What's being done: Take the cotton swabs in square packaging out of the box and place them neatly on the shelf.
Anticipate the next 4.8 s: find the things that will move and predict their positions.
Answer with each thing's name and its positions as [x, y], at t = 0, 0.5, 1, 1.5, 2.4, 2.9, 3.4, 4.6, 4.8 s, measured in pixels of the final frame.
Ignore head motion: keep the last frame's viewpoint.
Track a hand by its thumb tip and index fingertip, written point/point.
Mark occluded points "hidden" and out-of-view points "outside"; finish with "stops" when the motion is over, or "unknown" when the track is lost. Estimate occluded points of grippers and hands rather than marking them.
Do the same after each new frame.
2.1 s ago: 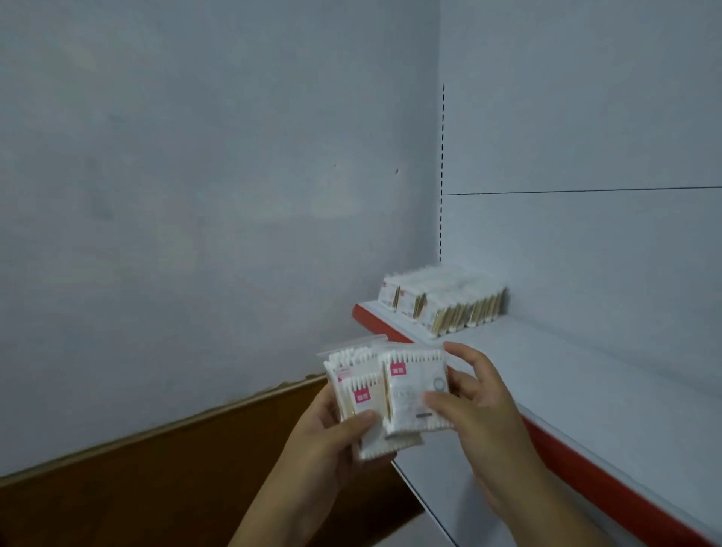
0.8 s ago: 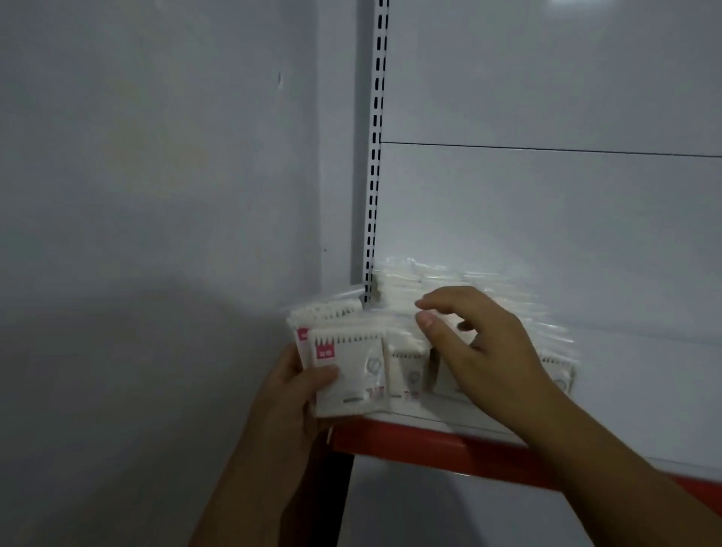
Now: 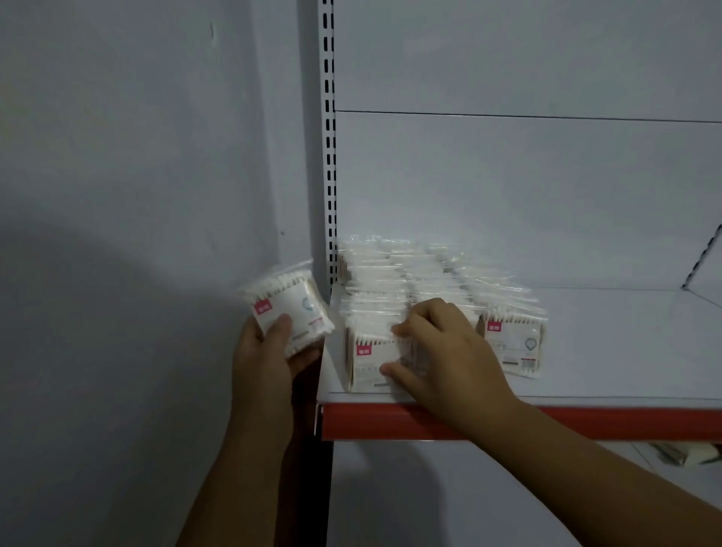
square cotton swab pack: [379, 361] [410, 369] [410, 369] [410, 369] hidden hidden hidden hidden hidden
square cotton swab pack: [290, 310] [443, 267] [442, 349] [463, 355] hidden hidden hidden hidden hidden
left hand: [284, 316]/[289, 304] [419, 275]/[437, 257] [420, 317]/[404, 290] [504, 288]/[455, 255] outside outside outside outside outside
right hand: [381, 372]/[395, 332] [431, 268]/[448, 187] [442, 349]/[448, 315] [567, 333]/[548, 284] outside outside outside outside outside

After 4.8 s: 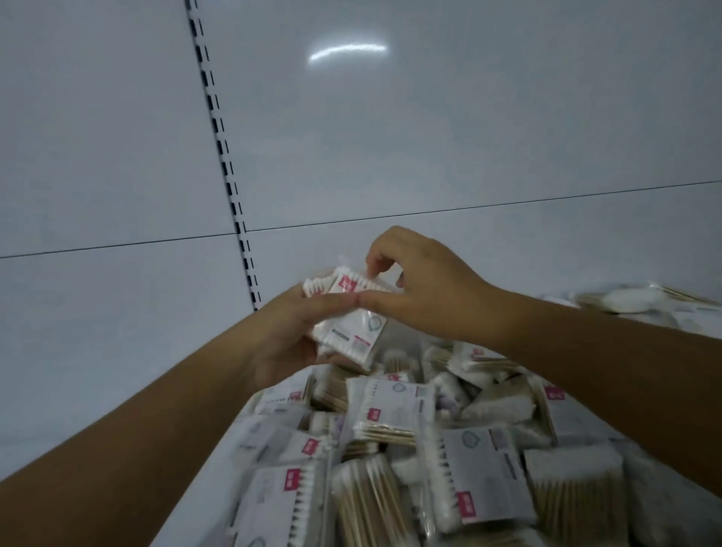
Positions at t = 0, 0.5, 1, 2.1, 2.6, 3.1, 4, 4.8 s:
square cotton swab pack: [319, 295] [144, 384] outside hidden outside outside outside outside
square cotton swab pack: [354, 316] [196, 389] outside outside outside outside outside outside
square cotton swab pack: [391, 411] [376, 388] outside outside outside outside stops
left hand: [364, 296]/[374, 293] [192, 374]/[208, 368] outside unknown
right hand: [348, 289]/[365, 270] [355, 405]/[361, 354] outside outside outside outside outside outside

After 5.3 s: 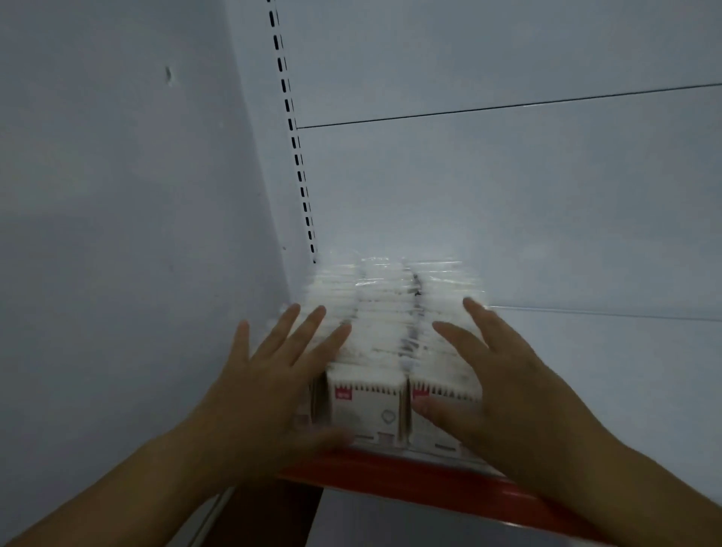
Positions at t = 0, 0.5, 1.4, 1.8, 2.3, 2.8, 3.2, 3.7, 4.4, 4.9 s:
left hand: [357, 433]/[342, 311] [365, 398]/[366, 311] unknown

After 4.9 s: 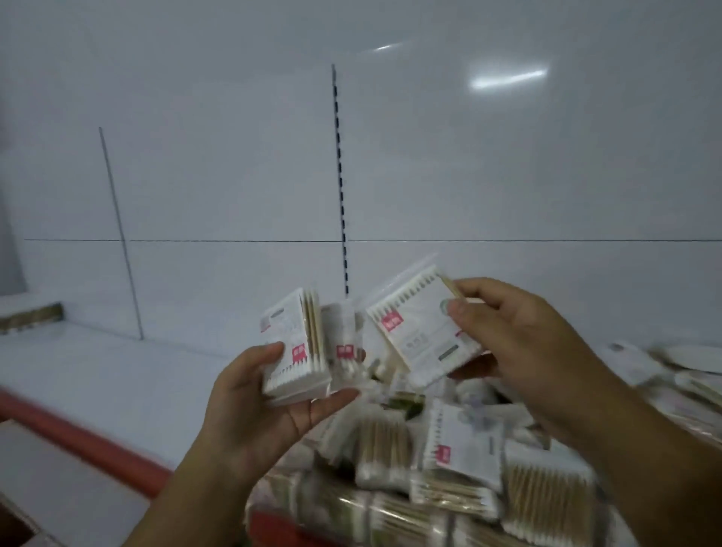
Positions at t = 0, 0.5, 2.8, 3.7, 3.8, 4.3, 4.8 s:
square cotton swab pack: [342, 344] outside hidden [66, 319] stops
square cotton swab pack: [292, 344] outside [31, 319] [44, 333] [45, 333] stops
square cotton swab pack: [423, 324] [50, 386] [46, 308] stops
left hand: [295, 357]/[334, 331] outside outside/[20, 308] [24, 322]/[28, 317] stops
right hand: [446, 303]/[428, 300] [84, 391]/[87, 371] [68, 313]/[63, 308] [72, 322]/[74, 316] [71, 324]/[81, 312] [71, 324]/[74, 317] [66, 323]/[72, 318]

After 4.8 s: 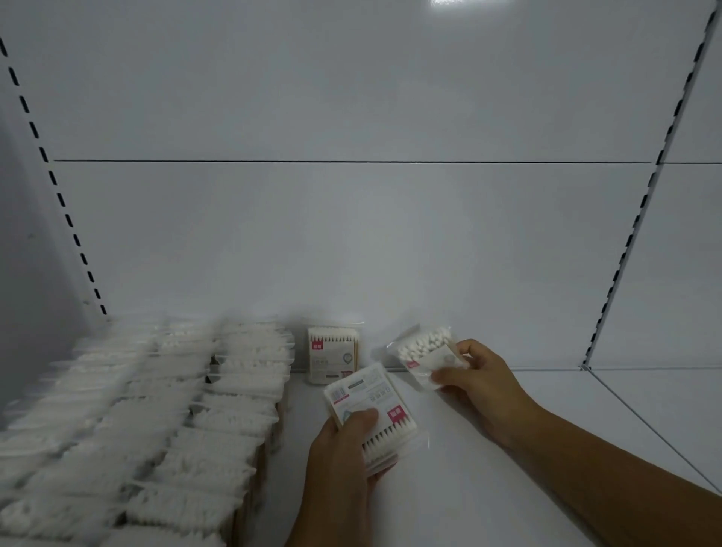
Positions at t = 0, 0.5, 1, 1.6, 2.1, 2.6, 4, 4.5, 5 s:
square cotton swab pack: [430, 356] [387, 350] [387, 353] stops
square cotton swab pack: [371, 414] [375, 408] [441, 352] stops
left hand: [372, 414]/[374, 398] [393, 418]/[386, 399] [438, 386]/[417, 326] [339, 366]/[341, 329] [71, 310]/[85, 310] [134, 333]/[140, 331] outside outside outside
right hand: [429, 378]/[443, 362] [397, 353]/[412, 359] [465, 355]/[481, 348] [436, 306]/[438, 318] [242, 350]/[262, 315] [241, 356]/[266, 326] unknown

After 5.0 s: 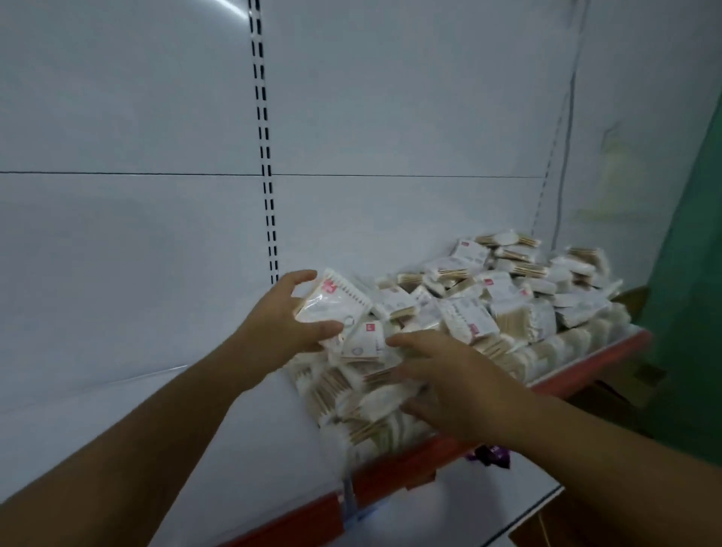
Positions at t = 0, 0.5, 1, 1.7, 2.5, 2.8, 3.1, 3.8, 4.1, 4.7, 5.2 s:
square cotton swab pack: [334, 307] [274, 343] [291, 324] hidden hidden hidden hidden hidden hidden hidden hidden
square cotton swab pack: [365, 341] [334, 330] [260, 335] [194, 410] hidden hidden hidden hidden hidden hidden outside
square cotton swab pack: hidden hidden [339, 341] [249, 445] hidden hidden hidden hidden hidden hidden hidden
left hand: [345, 331]/[327, 290] [260, 333]/[304, 328] [274, 341]/[274, 325] [195, 405]/[227, 407] unknown
right hand: [393, 403]/[376, 367] [348, 310]/[353, 297] [333, 362]/[360, 329] [222, 483]/[231, 412] unknown

